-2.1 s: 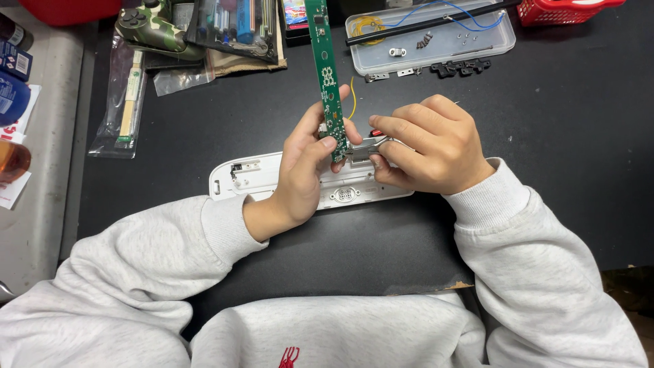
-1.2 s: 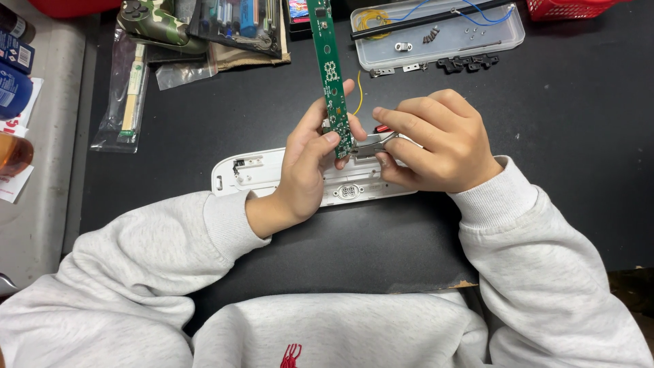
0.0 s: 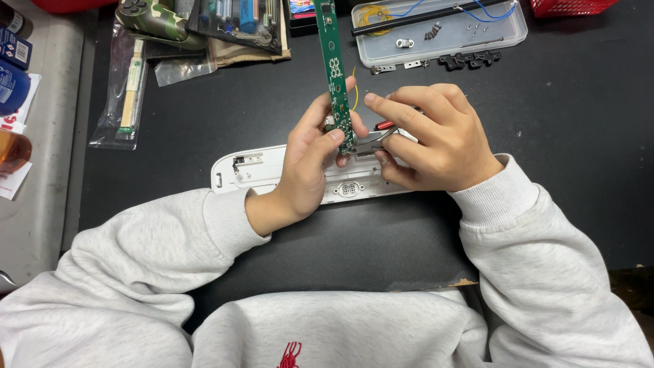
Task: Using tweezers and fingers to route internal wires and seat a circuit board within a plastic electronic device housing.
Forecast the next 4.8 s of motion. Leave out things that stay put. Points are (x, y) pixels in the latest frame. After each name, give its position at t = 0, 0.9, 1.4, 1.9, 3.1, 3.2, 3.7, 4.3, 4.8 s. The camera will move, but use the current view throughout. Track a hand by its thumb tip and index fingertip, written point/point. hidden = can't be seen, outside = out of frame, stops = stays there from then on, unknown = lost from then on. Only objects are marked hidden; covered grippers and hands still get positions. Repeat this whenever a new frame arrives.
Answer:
long green circuit board: (334, 73) (337, 72) (344, 72) (357, 72) (359, 70) (360, 70) (356, 70) (356, 77) (357, 76)
left hand: (340, 132)/(353, 82) (342, 133)/(354, 81) (343, 130)/(356, 86) (344, 127)/(356, 84) (352, 128)/(351, 79) (354, 128)/(349, 76) (357, 130)/(364, 87) (357, 130)/(366, 92) (355, 130)/(367, 93)
right hand: (378, 144)/(399, 146) (379, 144)/(398, 147) (377, 162)/(400, 148) (377, 155)/(388, 141) (383, 161)/(408, 150) (383, 163)/(409, 150) (384, 160)/(407, 151) stops

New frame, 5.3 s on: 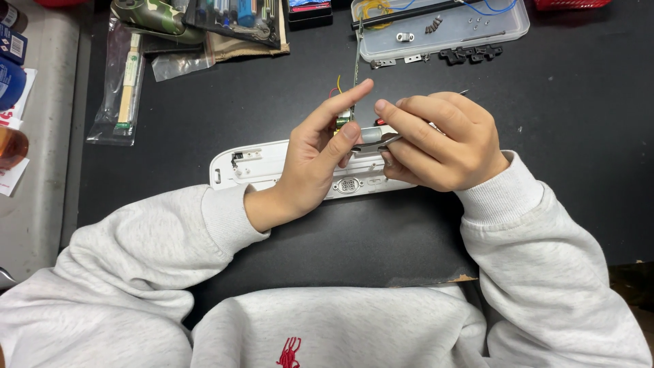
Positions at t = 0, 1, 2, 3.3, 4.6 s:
metal tweezers: (391, 140) (392, 141) (391, 140) (519, 0) (513, 2)
right hand: (386, 158)/(405, 145) (386, 159)/(404, 146) (384, 158)/(402, 145) outside/(525, 4) (514, 13)/(521, 15)

